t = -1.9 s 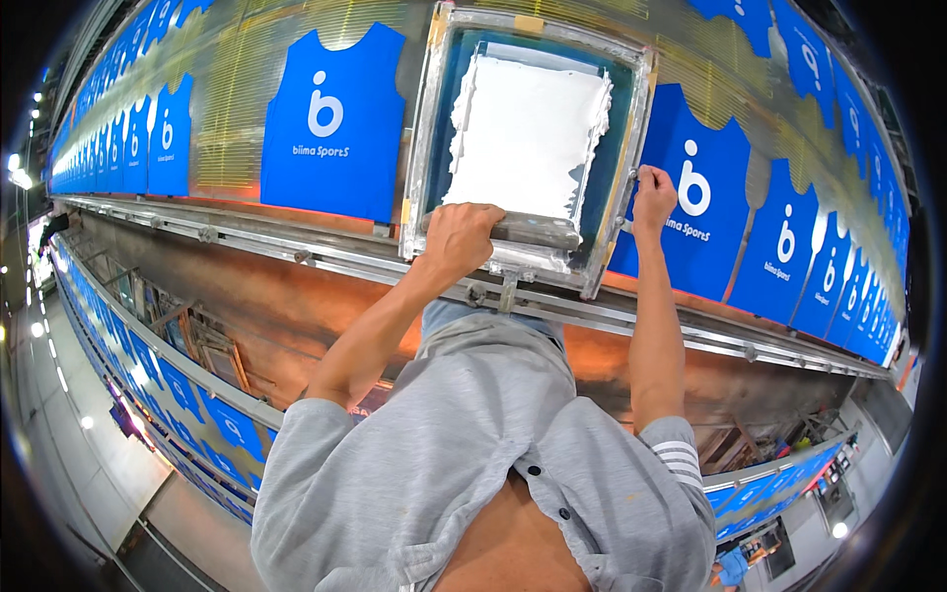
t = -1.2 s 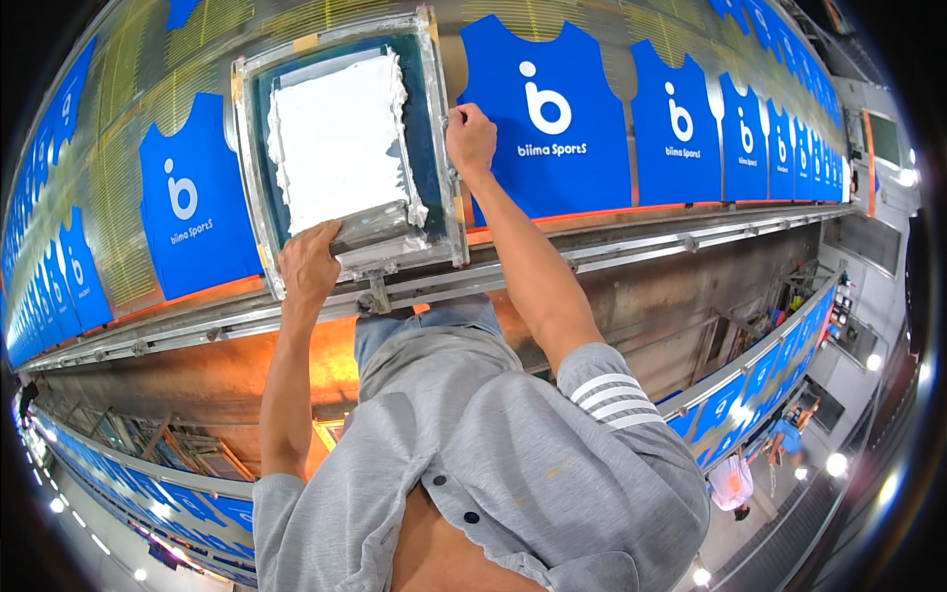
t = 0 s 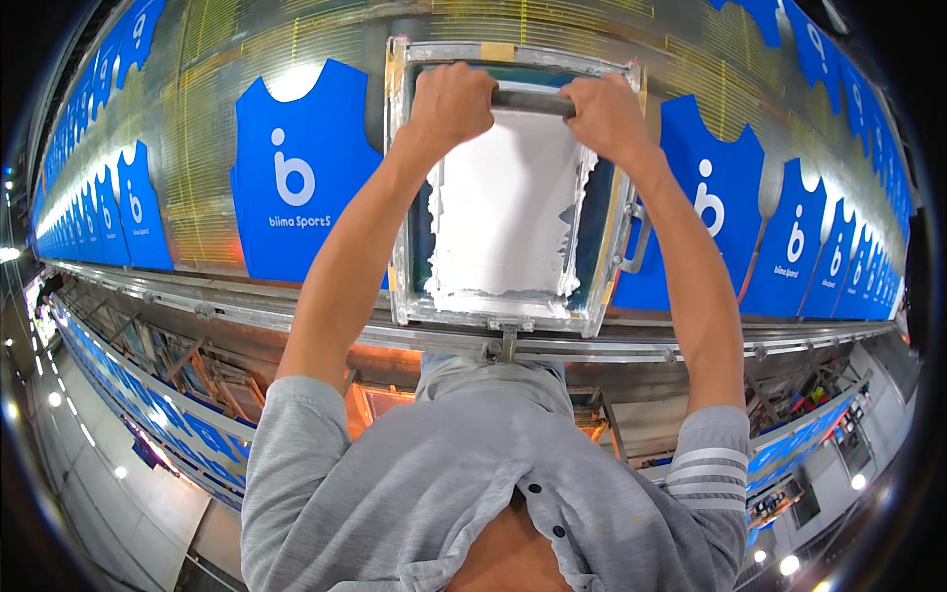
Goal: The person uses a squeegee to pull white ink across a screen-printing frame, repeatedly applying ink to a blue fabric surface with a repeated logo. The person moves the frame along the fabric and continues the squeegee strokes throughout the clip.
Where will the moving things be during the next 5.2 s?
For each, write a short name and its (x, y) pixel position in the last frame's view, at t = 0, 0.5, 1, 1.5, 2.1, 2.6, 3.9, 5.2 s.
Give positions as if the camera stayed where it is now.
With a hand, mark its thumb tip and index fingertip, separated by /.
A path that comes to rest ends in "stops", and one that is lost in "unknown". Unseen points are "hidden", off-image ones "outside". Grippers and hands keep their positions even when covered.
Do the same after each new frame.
metal screen-printing frame: (511, 192) (511, 192) (511, 192) (511, 192) (511, 192) (512, 187) (315, 177) (292, 189)
squeegee: (512, 101) (501, 289) (523, 79) (511, 198) (503, 278) (524, 84) (315, 270) (312, 93)
left hand: (471, 104)/(485, 98) (459, 285)/(475, 275) (470, 92)/(475, 84) (464, 200)/(483, 190) (481, 281)/(496, 268) (493, 92)/(505, 81) (292, 275)/(304, 259) (276, 106)/(287, 101)
right hand: (576, 114)/(567, 105) (543, 290)/(538, 284) (572, 106)/(568, 87) (560, 205)/(552, 200) (600, 212)/(632, 184) (636, 193)/(636, 195) (427, 166)/(429, 165) (349, 95)/(349, 89)

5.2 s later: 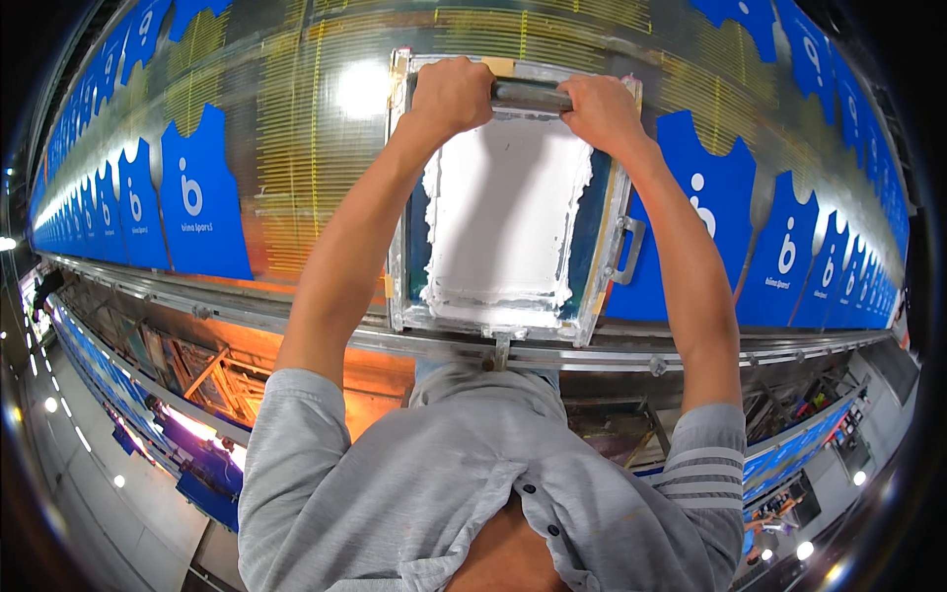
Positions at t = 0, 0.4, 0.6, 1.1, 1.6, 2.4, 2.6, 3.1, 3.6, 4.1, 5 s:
metal screen-printing frame: (507, 200) (507, 200) (507, 200) (507, 200) (507, 200) (507, 198) (508, 197) (510, 188) (323, 178) (243, 181) (216, 198)
squeegee: (522, 96) (501, 269) (497, 293) (523, 90) (503, 265) (502, 181) (513, 90) (493, 298) (314, 274) (222, 264) (213, 168)
left hand: (470, 97)/(479, 95) (459, 269)/(471, 260) (454, 288)/(464, 279) (472, 93)/(477, 90) (458, 262)/(474, 247) (483, 182)/(491, 175) (487, 97)/(497, 89) (482, 303)/(495, 281) (297, 277)/(306, 261) (215, 266)/(219, 258) (198, 177)/(206, 166)
right hand: (569, 113)/(566, 105) (539, 272)/(537, 269) (535, 297)/(533, 291) (567, 109)/(566, 96) (544, 267)/(540, 260) (624, 204)/(626, 204) (627, 207)/(628, 207) (640, 192)/(643, 193) (427, 145)/(439, 142) (307, 168)/(312, 168) (226, 164)/(231, 160)

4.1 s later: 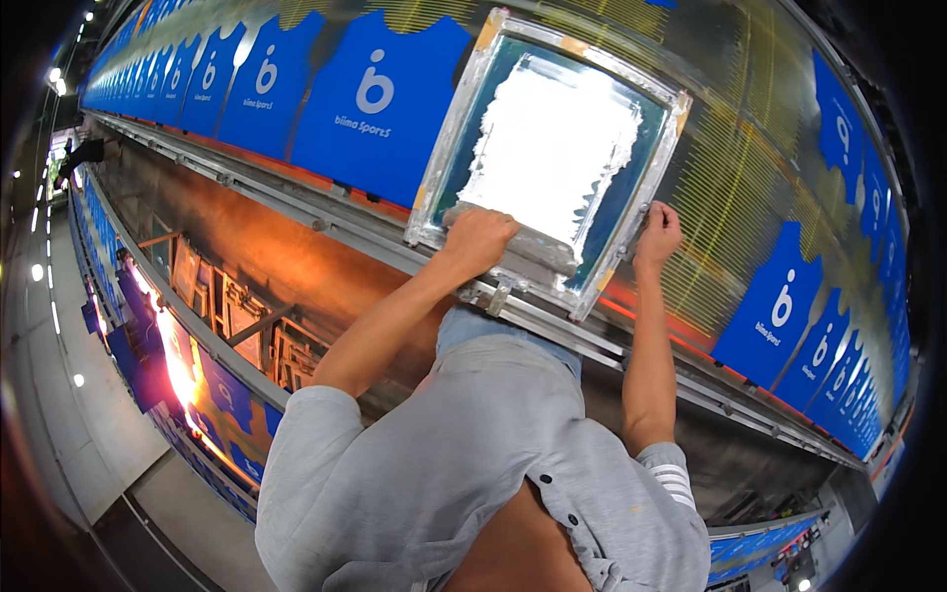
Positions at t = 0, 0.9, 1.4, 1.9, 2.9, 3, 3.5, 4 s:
squeegee: (512, 241) (574, 133) (569, 130) (522, 234) (535, 213) (526, 235) (512, 245) (583, 87)
left hand: (496, 239)/(508, 232) (539, 125)/(550, 121) (525, 118)/(539, 117) (482, 215)/(498, 210) (498, 201)/(507, 199) (489, 221)/(501, 216) (496, 236)/(507, 232) (558, 76)/(574, 72)
right hand: (656, 205)/(652, 205) (611, 149)/(612, 148) (605, 151)/(604, 141) (560, 245)/(559, 243) (573, 228)/(571, 223) (563, 248)/(561, 244) (644, 200)/(663, 203) (652, 203)/(655, 209)

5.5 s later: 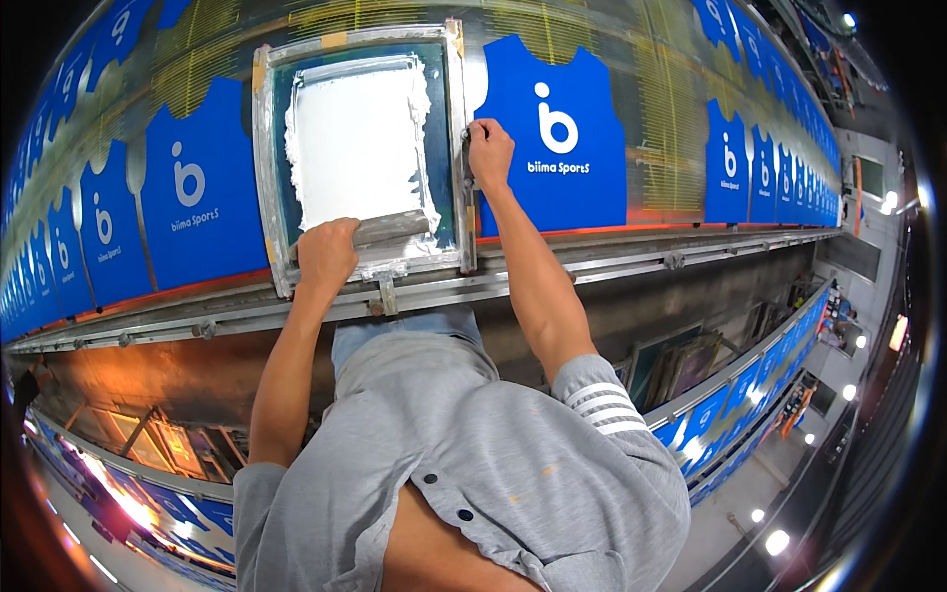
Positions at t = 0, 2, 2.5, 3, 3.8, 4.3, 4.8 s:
metal screen-printing frame: (363, 154) (361, 153) (361, 153) (361, 153) (364, 152) (305, 157) (198, 190)
squeegee: (367, 232) (363, 65) (369, 209) (372, 239) (360, 159) (308, 249) (206, 267)
left hand: (344, 238)/(352, 231) (318, 76)/(331, 66) (333, 219)/(346, 205) (354, 245)/(366, 232) (345, 170)/(358, 153) (297, 256)/(304, 236) (191, 274)/(199, 260)
right hand: (479, 121)/(476, 123) (403, 63)/(400, 57) (410, 199)/(406, 198) (472, 127)/(496, 113) (480, 123)/(488, 130) (442, 117)/(443, 118) (291, 151)/(297, 154)

